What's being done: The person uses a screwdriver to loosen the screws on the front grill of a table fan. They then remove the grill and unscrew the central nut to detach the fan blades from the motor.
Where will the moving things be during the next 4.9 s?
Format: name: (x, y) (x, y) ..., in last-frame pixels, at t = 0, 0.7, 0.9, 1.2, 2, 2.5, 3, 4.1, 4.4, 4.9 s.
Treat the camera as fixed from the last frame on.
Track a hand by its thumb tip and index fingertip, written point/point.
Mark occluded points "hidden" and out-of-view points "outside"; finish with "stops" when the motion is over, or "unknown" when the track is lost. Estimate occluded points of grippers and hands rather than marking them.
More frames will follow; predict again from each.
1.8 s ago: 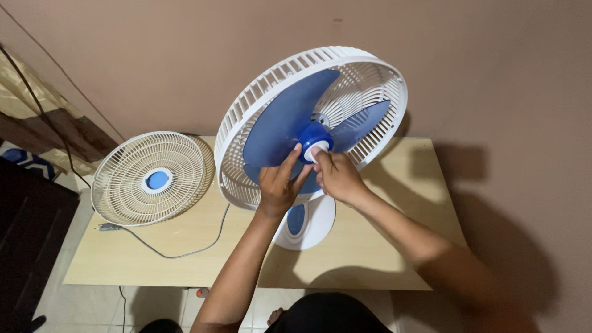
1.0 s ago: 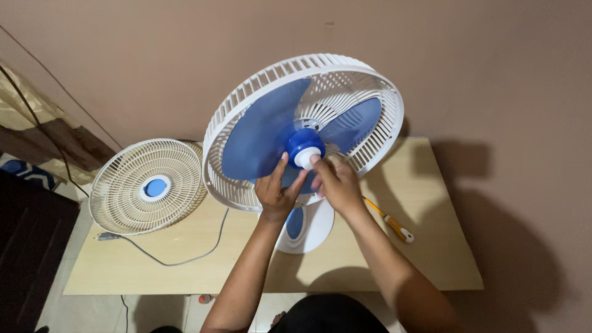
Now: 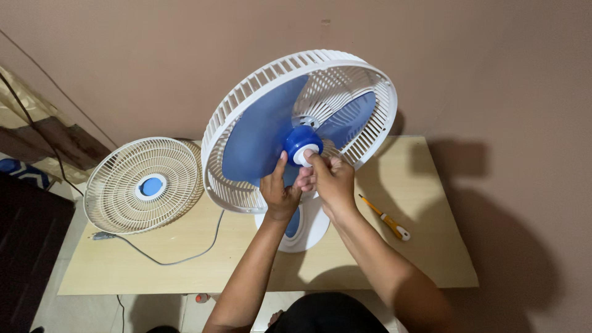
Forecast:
right hand: (310, 154)/(309, 164) (300, 157)/(309, 168) (315, 148)/(305, 177) (320, 148)/(306, 176) (311, 154)/(312, 169) (302, 167)/(316, 153) (300, 161)/(321, 161) (306, 155)/(314, 171) (305, 164)/(322, 156) (308, 157)/(320, 162)

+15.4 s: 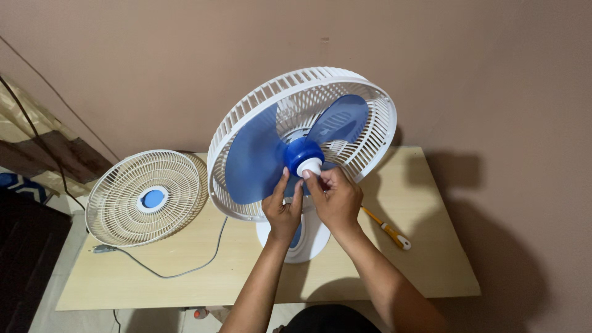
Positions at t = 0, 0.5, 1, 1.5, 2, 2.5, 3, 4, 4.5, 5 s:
left hand: (300, 182)/(287, 167) (299, 182)/(287, 168) (296, 182)/(286, 168) (296, 182)/(287, 167) (295, 182)/(286, 167) (296, 181)/(287, 166) (298, 183)/(289, 168) (301, 186)/(288, 169) (306, 199)/(284, 172) (308, 196)/(284, 172)
right hand: (305, 173)/(319, 178) (304, 179)/(318, 165) (306, 169)/(321, 185) (305, 179)/(319, 167) (308, 171)/(319, 181) (303, 176)/(320, 171) (302, 180)/(324, 170) (305, 174)/(320, 179) (321, 165)/(302, 181) (302, 176)/(319, 179)

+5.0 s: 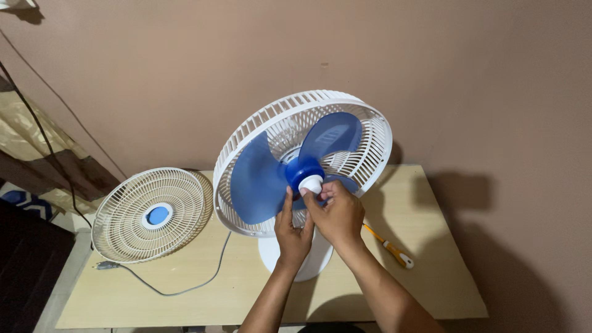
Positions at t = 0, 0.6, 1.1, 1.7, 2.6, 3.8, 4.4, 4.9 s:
white plastic blade nut: (311, 185) (311, 185) (313, 184) (319, 187) (321, 231) (163, 226) (167, 224) (156, 221)
blue fan blades: (303, 172) (304, 172) (306, 170) (309, 170) (306, 184) stops
left hand: (310, 212)/(287, 188) (306, 217)/(289, 191) (306, 200)/(298, 178) (307, 197)/(299, 175) (331, 250)/(311, 217) (167, 228)/(150, 222) (172, 228)/(155, 219) (167, 222)/(142, 215)
right hand: (305, 192)/(321, 195) (325, 181)/(307, 203) (308, 196)/(320, 182) (330, 185)/(323, 190) (338, 226)/(315, 221) (271, 289)/(269, 286) (265, 291)/(268, 291) (269, 284)/(271, 285)

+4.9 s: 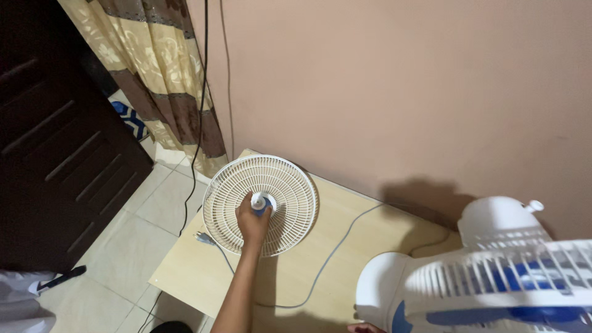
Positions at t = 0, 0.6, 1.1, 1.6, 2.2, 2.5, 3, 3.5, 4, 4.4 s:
blue fan blades: (511, 308) (511, 308) (511, 308) (538, 294) (532, 291) (532, 286) (530, 287) (537, 293) stops
left hand: (269, 207)/(250, 190) outside outside/(561, 315) (544, 322)/(549, 287) (537, 315)/(537, 284) (538, 311)/(532, 282) (539, 315)/(530, 284) (545, 321)/(539, 288) (551, 324)/(543, 292) (547, 323)/(536, 287)
right hand: (350, 322)/(347, 319) outside outside (539, 314)/(560, 280) (533, 307)/(560, 284) (534, 306)/(565, 282) (534, 307)/(557, 283) (541, 311)/(571, 289) (539, 311)/(566, 290) (539, 312)/(565, 293)

